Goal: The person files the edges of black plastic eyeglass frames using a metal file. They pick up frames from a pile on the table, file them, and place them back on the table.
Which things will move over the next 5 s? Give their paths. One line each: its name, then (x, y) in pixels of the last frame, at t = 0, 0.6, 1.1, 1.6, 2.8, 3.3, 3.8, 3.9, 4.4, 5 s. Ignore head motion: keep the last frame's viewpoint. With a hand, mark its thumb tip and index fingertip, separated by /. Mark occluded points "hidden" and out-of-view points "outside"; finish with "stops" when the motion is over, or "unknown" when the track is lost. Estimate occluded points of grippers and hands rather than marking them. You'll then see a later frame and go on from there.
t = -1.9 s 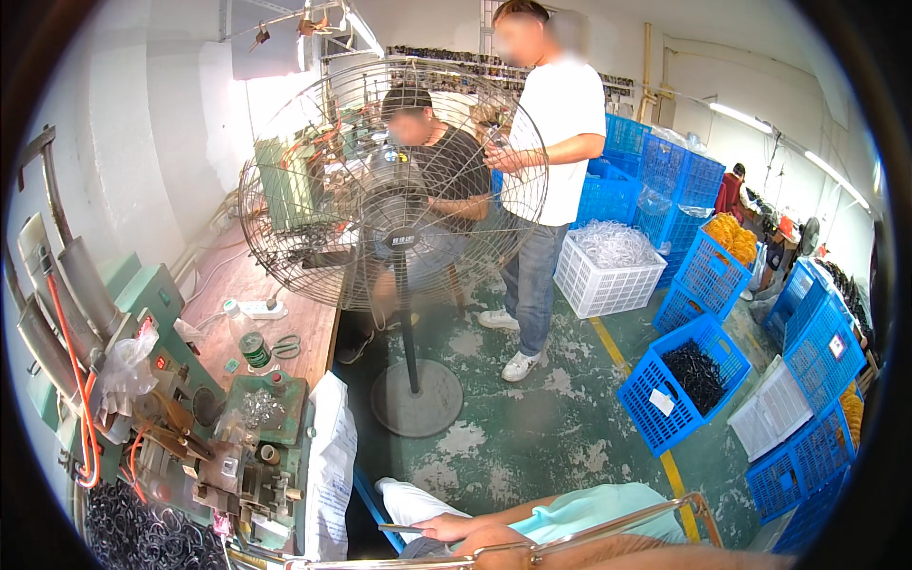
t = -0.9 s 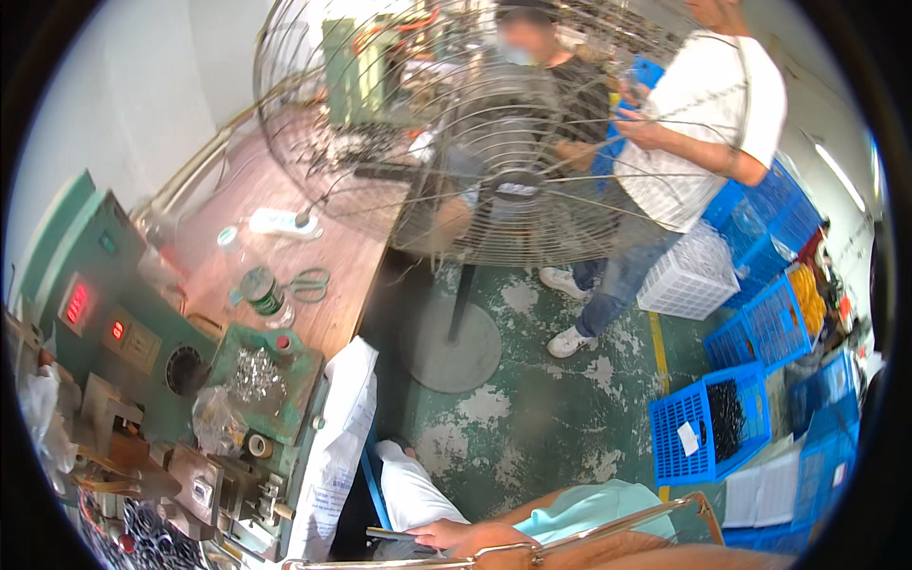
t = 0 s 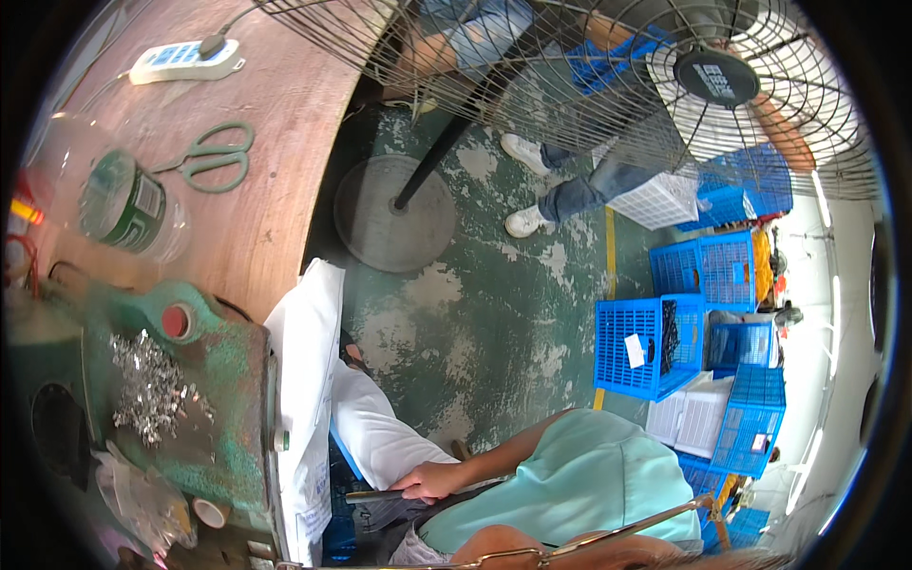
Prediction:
flat metal file: (379, 496) (371, 496) (365, 495) (357, 476) (355, 456) (354, 451) (355, 447) (355, 445) (349, 450) (351, 454)
right hand: (406, 496)/(387, 492) (396, 497)/(380, 492) (391, 498)/(374, 492) (377, 478)/(362, 469) (378, 461)/(361, 448) stops

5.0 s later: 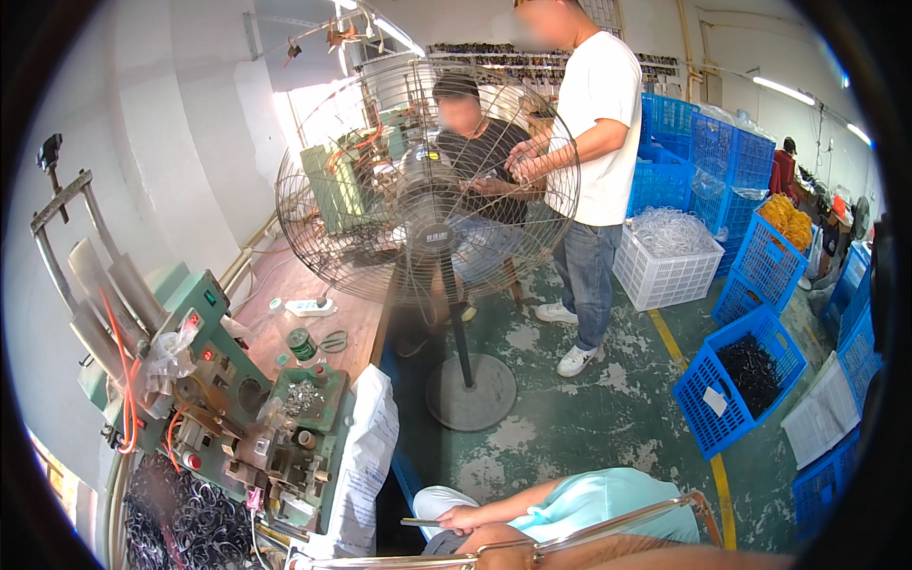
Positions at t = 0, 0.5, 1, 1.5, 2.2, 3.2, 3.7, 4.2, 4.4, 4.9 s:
flat metal file: (423, 523) (425, 522) (430, 518) (428, 518) (397, 564) outside stops
right hand: (440, 525)/(430, 522) (442, 523)/(434, 520) (443, 520)/(435, 516) (446, 520)/(437, 516) (424, 560)/(407, 557) outside stops

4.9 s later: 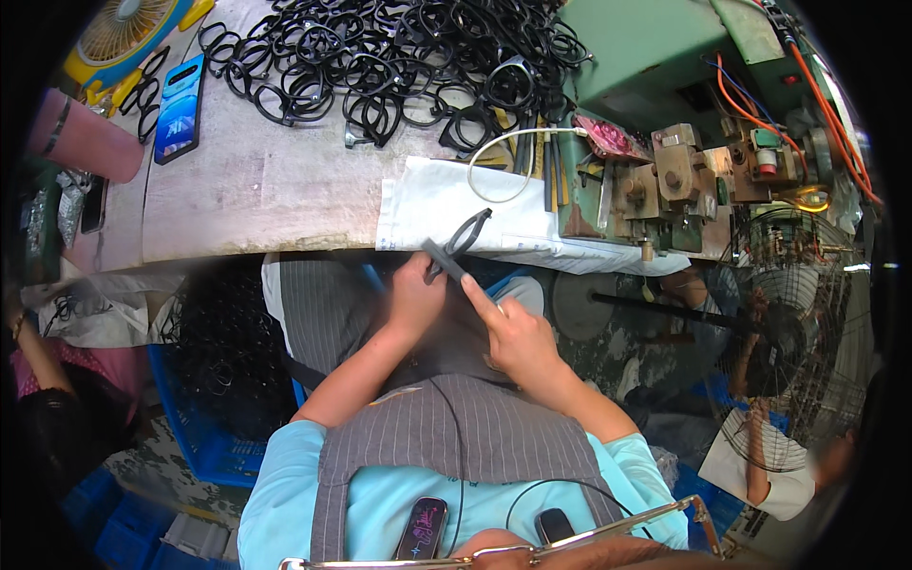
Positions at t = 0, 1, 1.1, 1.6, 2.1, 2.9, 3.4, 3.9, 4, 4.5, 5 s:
flat metal file: (452, 268) (446, 255) (452, 266) (450, 270) (443, 247) (452, 256) (445, 250) (426, 308) (445, 276) (442, 245) (443, 244)
right hand: (496, 325)/(465, 281) (493, 311)/(457, 273) (495, 312)/(459, 278) (474, 315)/(468, 280) (464, 283)/(458, 290) (473, 298)/(489, 303) (466, 289)/(480, 293) (464, 343)/(469, 348) (475, 316)/(481, 322) (462, 282)/(476, 292) (464, 285)/(481, 292)

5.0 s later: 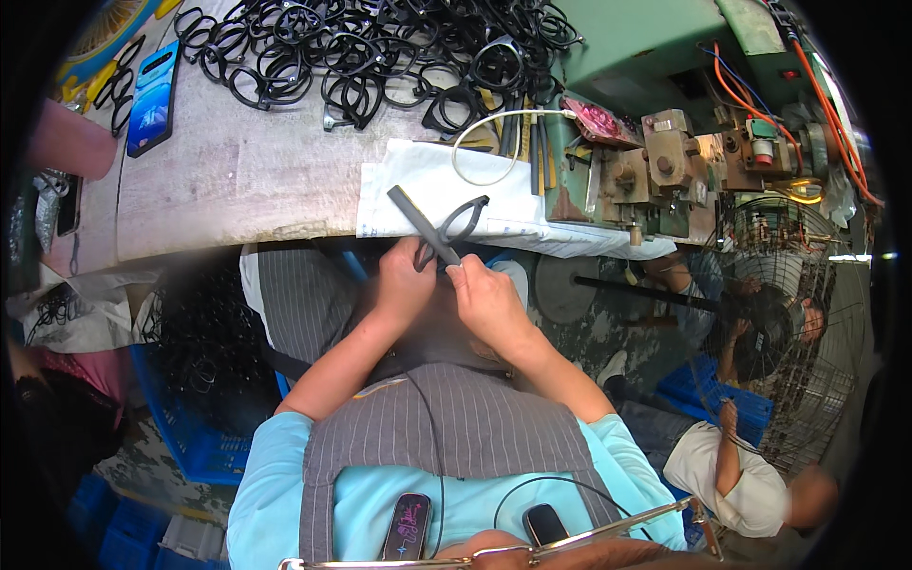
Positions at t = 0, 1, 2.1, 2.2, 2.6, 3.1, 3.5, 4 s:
flat metal file: (426, 229) (425, 231) (419, 293) (409, 299) (454, 245) (473, 240) (471, 268) (516, 257)
black plastic eyeglass frame: (450, 231) (451, 232) (446, 225) (443, 227) (438, 264) (441, 226) (422, 226) (436, 256)
left hand: (430, 250)/(426, 247) (427, 254)/(425, 246) (436, 239)/(424, 250) (434, 238)/(424, 246) (427, 262)/(415, 244) (465, 272)/(456, 246) (436, 255)/(428, 244) (443, 273)/(419, 241)
right hand: (448, 271)/(467, 278) (445, 274)/(467, 282) (447, 326)/(468, 325) (442, 336)/(462, 324) (471, 285)/(487, 264) (465, 284)/(449, 289) (487, 301)/(484, 293) (516, 296)/(516, 285)

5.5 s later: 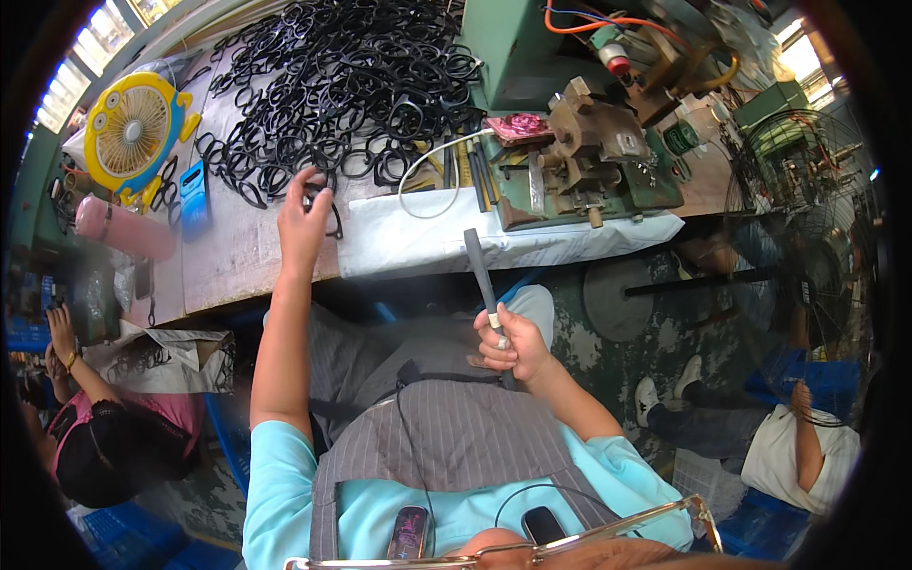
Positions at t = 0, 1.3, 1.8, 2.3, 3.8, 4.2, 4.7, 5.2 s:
flat metal file: (480, 274) (473, 276) (417, 288) (421, 284) (410, 274) (416, 296) (389, 261) (391, 269)
black plastic eyeglass frame: (326, 211) (386, 241) (430, 263) (432, 267) (429, 268) (427, 265) (431, 269) (434, 269)
left hand: (324, 193)/(308, 164) (403, 273)/(392, 258) (418, 288)/(417, 285) (421, 286)/(413, 290) (416, 290)/(414, 282) (422, 277)/(418, 283) (420, 288)/(417, 280) (420, 286)/(419, 279)
right hand: (502, 301)/(479, 327) (488, 312)/(464, 328) (447, 317)/(450, 299) (444, 316)/(451, 305) (435, 309)/(446, 306) (442, 333)/(450, 325) (429, 290)/(429, 271) (436, 289)/(430, 269)

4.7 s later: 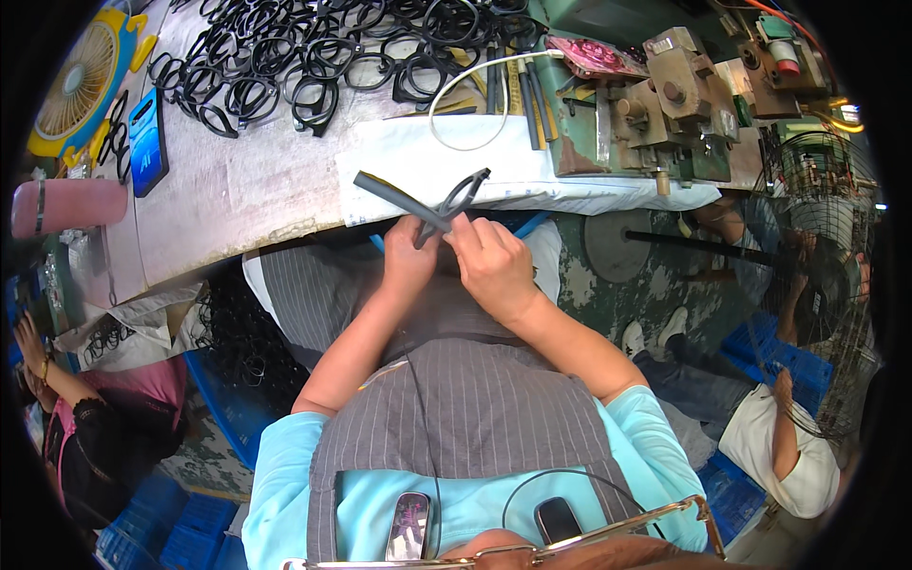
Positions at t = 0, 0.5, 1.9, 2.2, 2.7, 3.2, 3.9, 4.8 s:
flat metal file: (405, 201) (406, 211) (407, 214) (445, 220) (433, 211) (427, 213) (412, 217) (505, 206)
black plastic eyeglass frame: (450, 207) (455, 208) (457, 208) (460, 209) (463, 207) (464, 209) (461, 208) (480, 190)
left hand: (437, 230)/(432, 219) (437, 228)/(435, 219) (442, 233)/(441, 221) (441, 229)/(442, 220) (448, 226)/(443, 222) (444, 230)/(442, 219) (449, 228)/(445, 220) (458, 247)/(462, 218)
right hand: (455, 239)/(458, 216) (464, 237)/(459, 213) (461, 245)/(458, 221) (490, 246)/(485, 220) (480, 239)/(475, 213) (480, 244)/(474, 217) (466, 248)/(462, 224) (486, 256)/(492, 250)

